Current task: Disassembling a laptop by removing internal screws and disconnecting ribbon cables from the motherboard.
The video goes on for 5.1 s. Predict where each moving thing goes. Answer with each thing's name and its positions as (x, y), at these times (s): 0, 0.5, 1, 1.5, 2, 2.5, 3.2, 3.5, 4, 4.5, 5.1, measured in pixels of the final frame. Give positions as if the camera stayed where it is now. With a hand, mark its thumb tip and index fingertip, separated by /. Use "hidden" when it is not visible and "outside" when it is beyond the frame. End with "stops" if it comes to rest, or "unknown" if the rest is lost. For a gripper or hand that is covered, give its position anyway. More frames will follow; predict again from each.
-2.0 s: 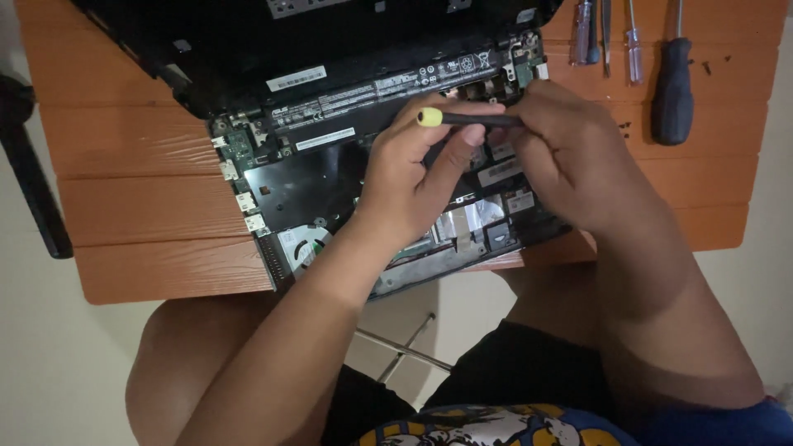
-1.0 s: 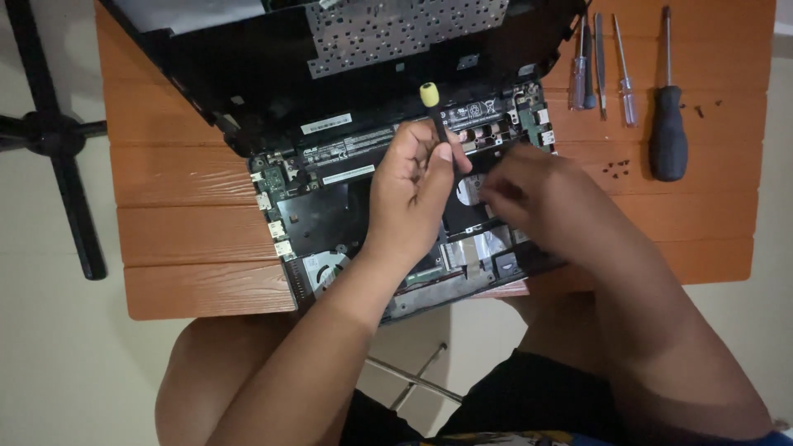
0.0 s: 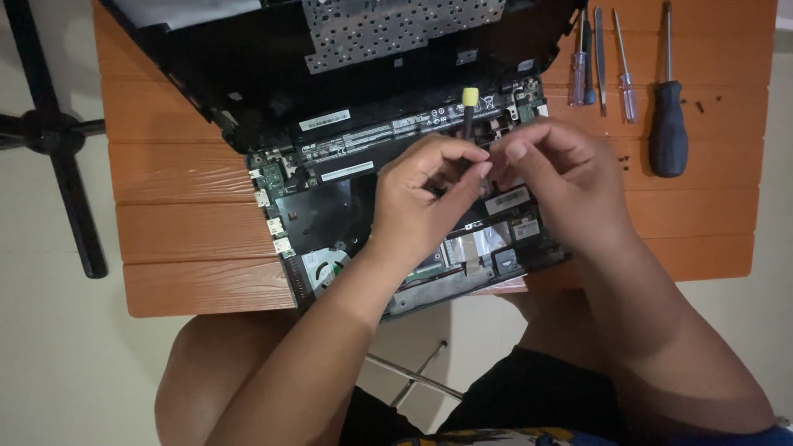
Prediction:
black precision screwdriver with yellow cap: (468, 131) (516, 145) (553, 157) (552, 164) (563, 173) (553, 172) (570, 118) (532, 135) (537, 135) (612, 118) (598, 118)
left hand: (486, 170)/(484, 161) (500, 205)/(502, 195) (491, 196)/(488, 185) (495, 193)/(491, 182) (518, 218)/(505, 197) (523, 246)/(505, 188) (490, 179)/(497, 156) (495, 154)/(495, 146) stops
right hand: (508, 144)/(494, 157) (532, 121)/(508, 136) (508, 183)/(504, 179) (505, 189)/(500, 179) (529, 206)/(513, 203) (542, 205)/(527, 202) (546, 133)/(555, 144) (508, 149)/(509, 153) (508, 147)/(503, 154) (674, 84)/(590, 111) (637, 96)/(571, 120)

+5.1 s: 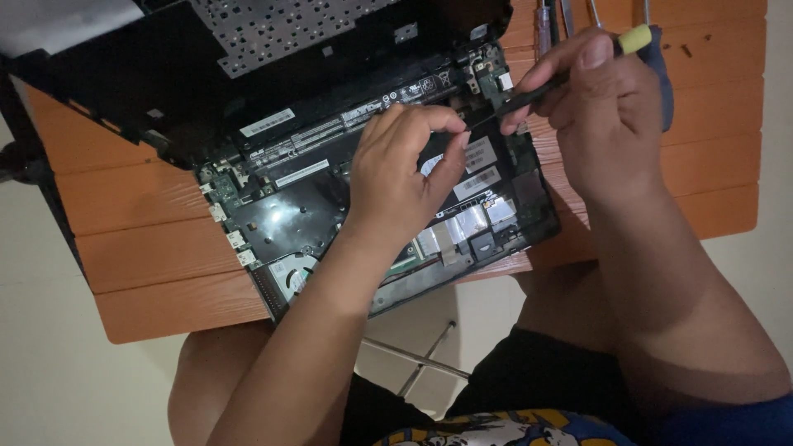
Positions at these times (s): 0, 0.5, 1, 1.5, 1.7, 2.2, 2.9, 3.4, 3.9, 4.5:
black precision screwdriver with yellow cap: (555, 84) (554, 89) (558, 93) (562, 90) (558, 90) (545, 118) (546, 160) (551, 92) (510, 102) (500, 87)
left hand: (461, 138)/(458, 130) (460, 138)/(456, 131) (453, 128)/(452, 120) (449, 130)/(455, 121) (442, 125)/(449, 117) (437, 117)/(446, 114) (451, 127)/(465, 131) (418, 112)/(448, 98) (441, 139)/(432, 115) (449, 150)/(440, 128)
right hand: (591, 55)/(531, 89) (575, 75)/(518, 87) (516, 115)/(510, 96) (509, 102)/(514, 104) (510, 103)/(504, 95) (465, 128)/(467, 104) (456, 140)/(464, 130) (479, 106)/(481, 99) (464, 117)/(461, 106) (466, 110)/(468, 105)

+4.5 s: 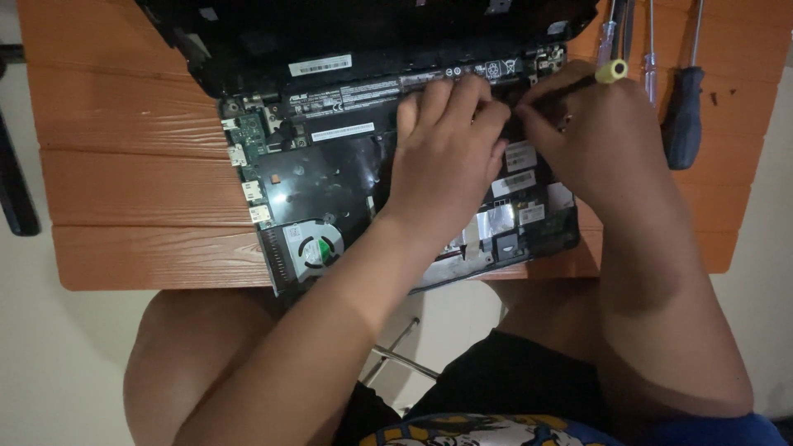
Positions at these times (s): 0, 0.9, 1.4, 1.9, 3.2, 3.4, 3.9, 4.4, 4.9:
black precision screwdriver with yellow cap: (567, 90) (551, 103) (607, 84) (649, 73) hidden hidden hidden hidden hidden
left hand: (498, 143)/(500, 118) (500, 145)/(498, 127) (515, 127)/(523, 118) (517, 126)/(518, 123) (507, 108)/(506, 109) (505, 113)/(507, 114) (516, 124)/(515, 121) (522, 128)/(518, 128) (520, 179)/(529, 116)
right hand: (526, 106)/(527, 102) (523, 110)/(523, 105) (527, 118)/(526, 126) (574, 112)/(564, 124) (570, 114)/(624, 89) (520, 132)/(536, 114) (517, 126)/(530, 125) (524, 130)/(529, 126) (592, 88)/(590, 89)

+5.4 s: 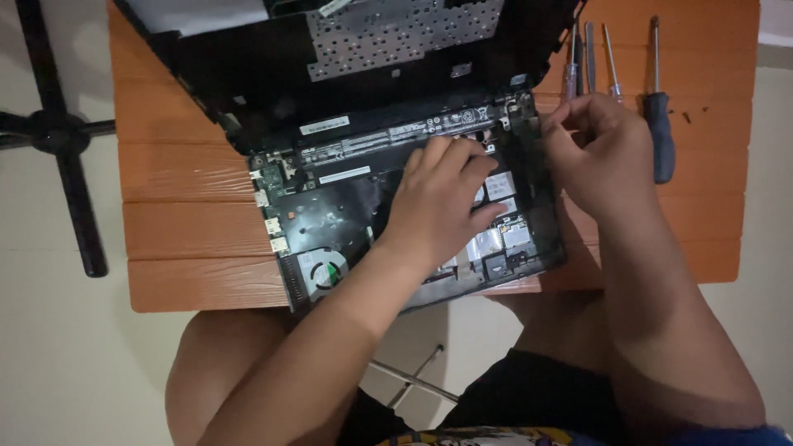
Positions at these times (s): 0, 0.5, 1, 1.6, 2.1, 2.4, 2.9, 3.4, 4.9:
black plastic shield flap with white labels: (494, 188) (494, 188) (494, 188) (494, 188) (494, 188) (494, 188) (440, 190) (447, 189) hidden
left hand: (501, 209)/(490, 166) (494, 193)/(483, 148) (491, 198)/(477, 144) (504, 206)/(483, 153) (502, 179)/(493, 156) (447, 134)/(480, 125) (393, 101)/(462, 97) (417, 152)/(477, 104) (451, 176)/(483, 130)
right hand: (551, 122)/(550, 128) (508, 152)/(507, 144) (508, 146)/(500, 146) (515, 141)/(510, 132) (534, 153)/(533, 164) (530, 158)/(532, 160) (457, 231)/(452, 223) (488, 200)/(484, 197) (494, 147)/(498, 149)

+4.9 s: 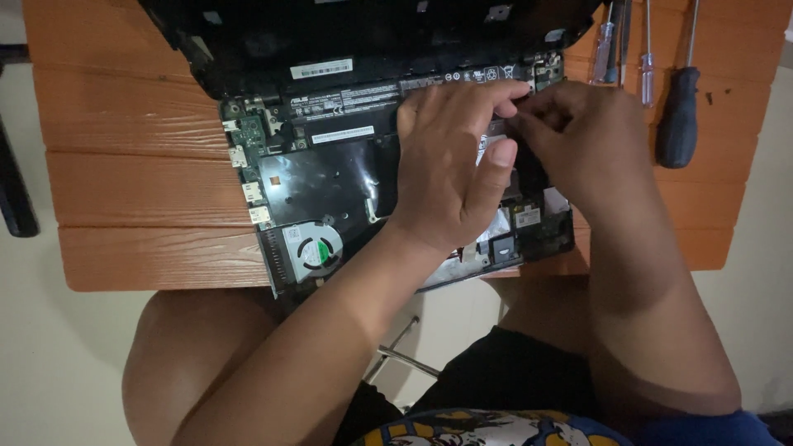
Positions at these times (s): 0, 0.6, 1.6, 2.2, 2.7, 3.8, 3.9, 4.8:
black precision screwdriver with yellow cap: hidden hidden hidden hidden hidden (619, 98) (609, 102) (597, 109)
left hand: (500, 147)/(525, 92) (502, 142)/(526, 94) (500, 139)/(525, 94) (549, 147)/(541, 111) (538, 142)/(544, 124) (520, 116)/(520, 111) (501, 107)/(513, 97) (486, 97)/(504, 89)
right hand: (516, 115)/(520, 117) (536, 125)/(524, 116) (682, 54)/(634, 78) (578, 138)/(541, 139) (543, 153)/(558, 145) (640, 99)/(651, 85) (627, 104)/(633, 90) (596, 113)/(598, 101)

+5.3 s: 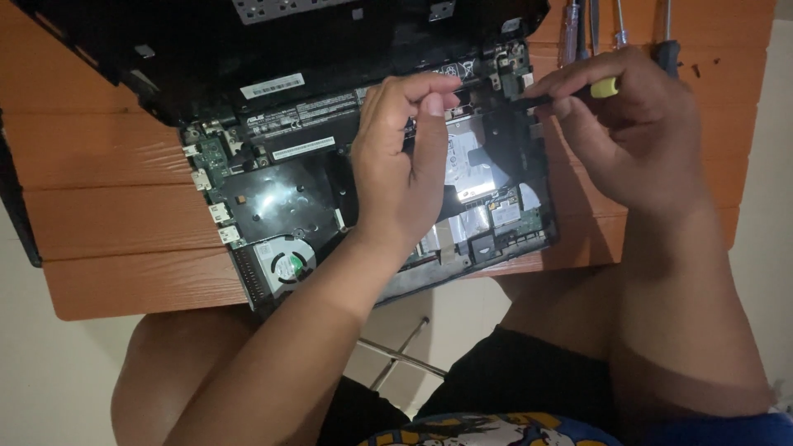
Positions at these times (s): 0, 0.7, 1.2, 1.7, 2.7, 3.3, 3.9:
black precision screwdriver with yellow cap: (558, 97) (551, 98) (554, 103) (554, 103) (544, 105) (537, 100) (532, 95)
left hand: (432, 98)/(455, 87) (432, 99)/(453, 87) (458, 120)/(472, 89) (465, 136)/(481, 69) (457, 131)/(465, 52) (458, 138)/(469, 52) (437, 121)/(452, 40)
right hand: (553, 102)/(556, 88) (547, 101)/(552, 89) (539, 107)/(541, 98) (540, 108)/(535, 94) (534, 113)/(534, 92) (522, 109)/(525, 66) (511, 102)/(522, 88)

